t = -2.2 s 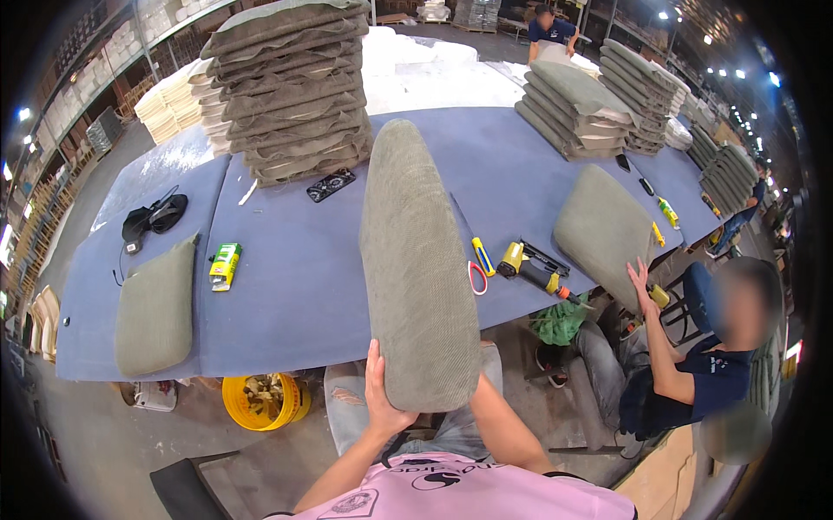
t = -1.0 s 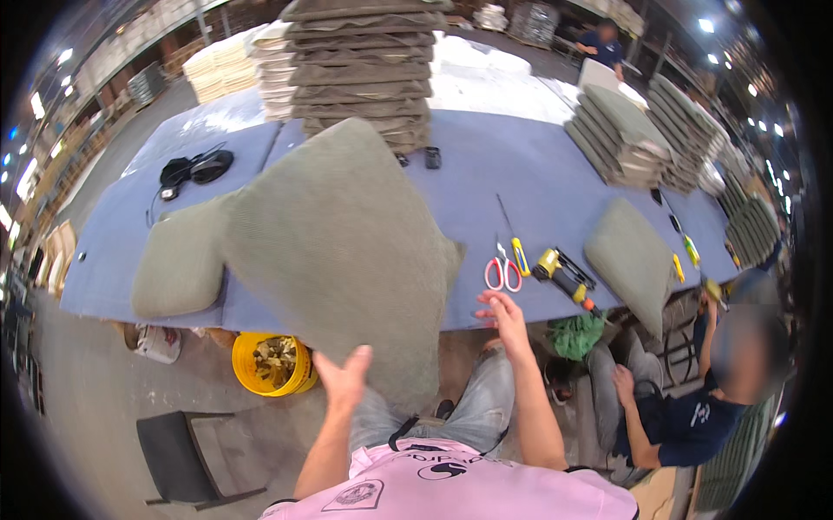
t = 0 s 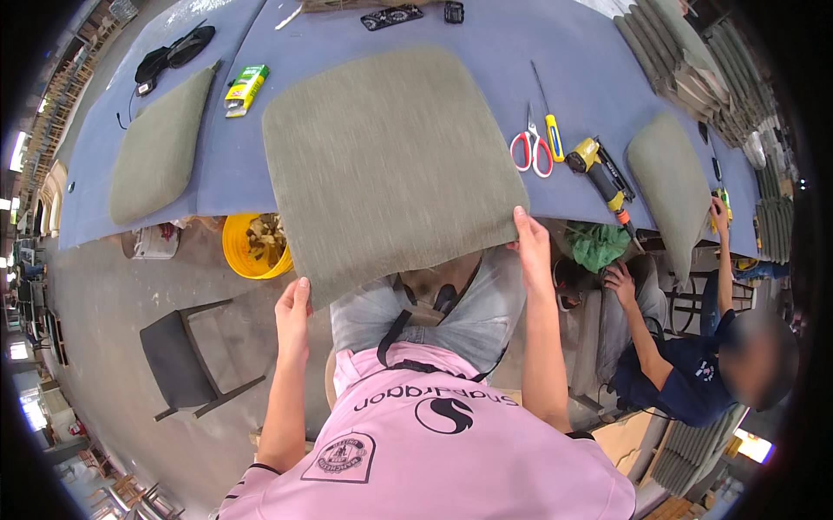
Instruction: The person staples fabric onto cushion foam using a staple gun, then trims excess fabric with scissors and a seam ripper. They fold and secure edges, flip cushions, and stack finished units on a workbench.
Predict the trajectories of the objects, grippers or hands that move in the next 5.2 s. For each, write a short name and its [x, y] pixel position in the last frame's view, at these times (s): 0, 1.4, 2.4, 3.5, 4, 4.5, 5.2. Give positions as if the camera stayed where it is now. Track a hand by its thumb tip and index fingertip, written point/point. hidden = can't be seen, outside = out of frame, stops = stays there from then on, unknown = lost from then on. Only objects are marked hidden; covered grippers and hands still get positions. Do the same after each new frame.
grey-green fabric cushion: [388, 162] [364, 87] [347, 37] [355, 55] [353, 76] [370, 58] [323, 60]
yellow and black staple gun: [601, 174] [601, 174] [601, 174] [570, 121] [458, 72] [541, 115] [601, 175]
left hand: [303, 282]/[311, 285] [199, 337]/[271, 306] outside [364, 7]/outside [360, 26]/outside [366, 5]/outside outside
right hand: [517, 211]/[505, 214] [438, 42]/[431, 81] outside/[338, 3] [534, 130]/[522, 105] [411, 108]/[408, 83] [507, 130]/[513, 117] [510, 148]/[529, 150]

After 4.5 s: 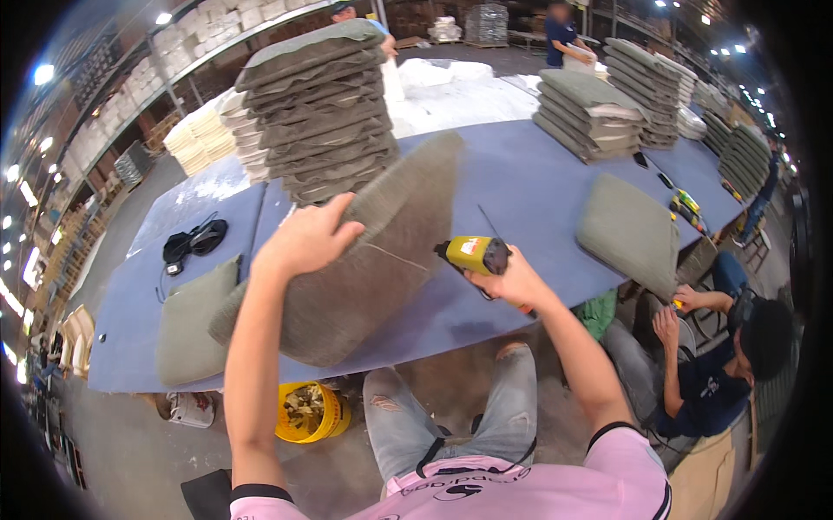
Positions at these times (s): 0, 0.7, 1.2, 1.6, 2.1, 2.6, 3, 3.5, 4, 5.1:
grey-green fabric cushion: [364, 260] [325, 255] [337, 342] [419, 333] [413, 329] [418, 329] [430, 336] stops
yellow and black staple gun: [479, 260] [559, 266] stops
red and white scissors: [492, 273] [487, 274] [530, 380] [543, 378] [520, 413] [535, 415] [539, 434] [507, 445] [497, 434] [512, 420]
left hand: [353, 227]/[343, 196] [294, 191]/[286, 198] [278, 361]/[277, 369] [457, 394]/[462, 392] [502, 353]/[509, 339] [509, 358]/[513, 352] [526, 386]/[521, 362] [501, 379]/[494, 377] [502, 389]/[491, 402] [504, 396]/[494, 405]
right hand: [466, 277]/[469, 265] [488, 283]/[504, 278] [534, 396]/[517, 385] [531, 404]/[536, 382] [509, 412]/[508, 417] [530, 414]/[523, 422] [535, 431]/[530, 440] [507, 446]/[495, 452] [497, 428]/[482, 435] [512, 419]/[505, 431]

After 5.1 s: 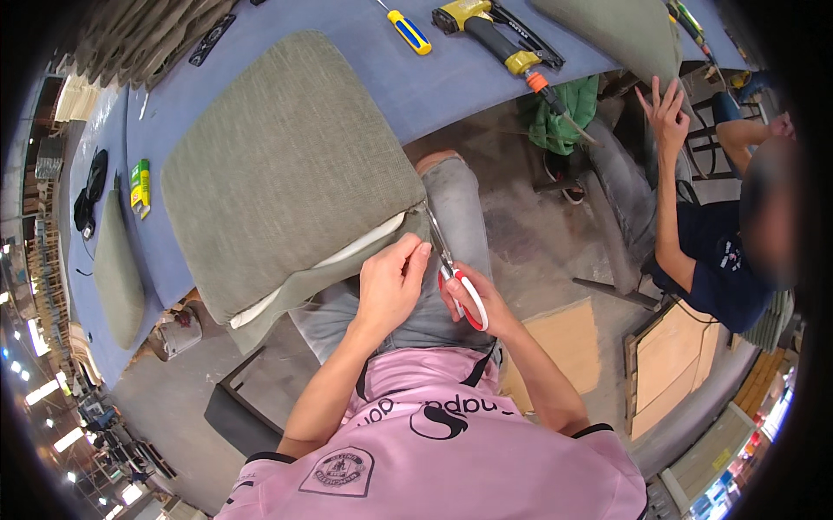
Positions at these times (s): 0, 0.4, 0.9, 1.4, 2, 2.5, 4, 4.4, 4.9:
grey-green fabric cushion: [293, 175] [291, 177] [287, 185] [274, 140] [277, 145] [267, 156] [274, 157] [275, 154] [268, 150]
red and white scissors: [452, 273] [460, 270] [454, 242] [433, 59] [403, 317] [355, 322] [349, 314] [404, 296] [454, 258]
left hand: [426, 246]/[415, 260] [435, 261]/[419, 272] [281, 331]/[286, 334] [305, 313]/[317, 303] [333, 288]/[339, 299] [324, 298]/[331, 309] [337, 318]/[337, 326] [275, 300]/[233, 280] [305, 287]/[293, 279]
right hand: [448, 277]/[444, 288] [451, 277]/[454, 284] [467, 226]/[432, 235] [446, 43]/[438, 54] [401, 324]/[423, 328] [356, 323]/[380, 330] [365, 300]/[383, 329] [404, 302]/[413, 306] [452, 267]/[454, 265]

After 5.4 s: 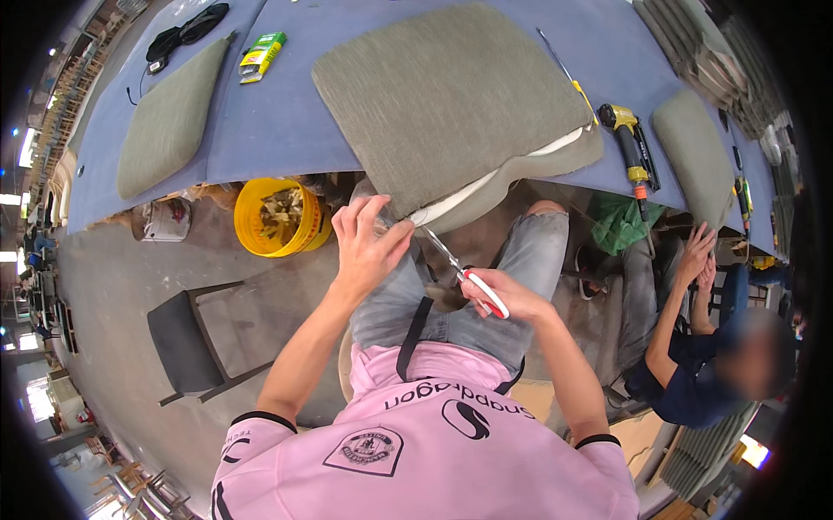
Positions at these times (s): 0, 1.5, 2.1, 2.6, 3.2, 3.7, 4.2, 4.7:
grey-green fabric cushion: [453, 110] [460, 104] [461, 93] [438, 50] [576, 50] [591, 53] [606, 65] [588, 55]
red and white scissors: [466, 276] [595, 187] [636, 135] stops
left hand: [404, 234]/[407, 226] [426, 224]/[433, 251] [141, 256]/[207, 320] [67, 129]/[99, 159] [686, 96]/[692, 68] [698, 126]/[687, 118] [711, 143]/[683, 115] [689, 121]/[675, 93]
right hand: [461, 283]/[468, 297] [588, 199]/[595, 188] [576, 106]/[590, 82] [583, 98]/[651, 67] [633, 104]/[684, 74] [680, 150]/[680, 120] [676, 145]/[667, 120] [684, 139]/[669, 119]

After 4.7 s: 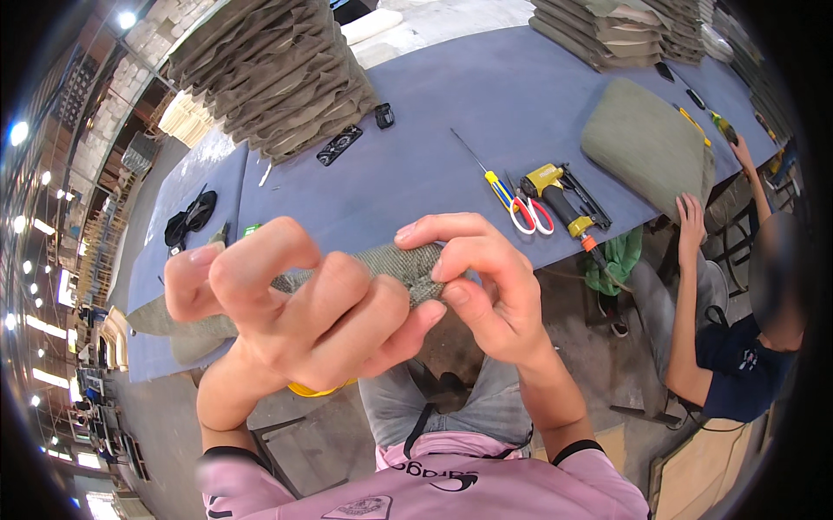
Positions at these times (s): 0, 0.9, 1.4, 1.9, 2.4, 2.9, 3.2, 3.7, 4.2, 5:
grey-green fabric cushion: [358, 266] [365, 275] [355, 283] [345, 312] [396, 274] [318, 311] [335, 298] [339, 327] [322, 268] [321, 246]
yellow and blue screwdriver: [493, 181] [493, 181] [493, 181] [493, 181] [493, 181] [493, 181] [493, 181] [493, 181] [499, 162] [574, 180]
left hand: [421, 288]/[363, 305] [390, 264]/[357, 275] [413, 263]/[379, 267] [430, 268]/[355, 252] [446, 309]/[369, 221] [416, 289]/[361, 263] [427, 270]/[364, 271] [424, 313]/[348, 293] [455, 199]/[381, 204] [439, 159]/[391, 191]
right hand: [447, 289]/[441, 271] [456, 281]/[453, 235] [436, 291]/[460, 245] [434, 269]/[445, 234] [436, 245]/[428, 218] [416, 282]/[442, 237] [419, 303]/[463, 236] [440, 314]/[461, 266] [495, 177]/[507, 170] [679, 164]/[654, 146]

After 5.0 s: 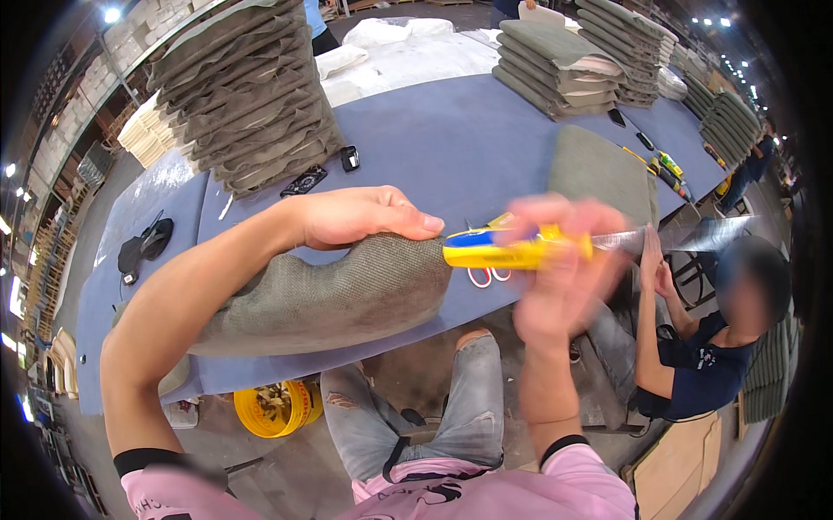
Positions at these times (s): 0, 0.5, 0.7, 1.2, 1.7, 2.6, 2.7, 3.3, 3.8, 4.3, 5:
grey-green fabric cushion: [325, 299] [328, 288] [325, 294] [327, 289] [325, 288] [328, 300] [333, 300] [335, 304] [345, 308] [330, 325] [418, 376]
yellow and blue screwdriver: [560, 246] [712, 139] [597, 92] [450, 133] [422, 170] [503, 128] [640, 69] [547, 145] [648, 165] [618, 293] [438, 228]
left hand: [440, 221]/[394, 248] [437, 201]/[431, 238] [440, 203]/[441, 234] [445, 197]/[446, 224] [444, 204]/[445, 231] [450, 217]/[442, 248] [455, 218]/[450, 250] [457, 217]/[456, 248] [462, 230]/[461, 253] [449, 253]/[409, 288] [476, 378]/[449, 375]
right hand: [645, 237]/[626, 221] [675, 112]/[633, 79] [683, 79]/[612, 33] [479, 104]/[441, 81] [482, 95]/[443, 106] [541, 95]/[504, 92] [606, 58]/[544, 59] [536, 109]/[496, 122] [604, 146]/[529, 133] [666, 309]/[621, 253] [486, 238]/[498, 228]

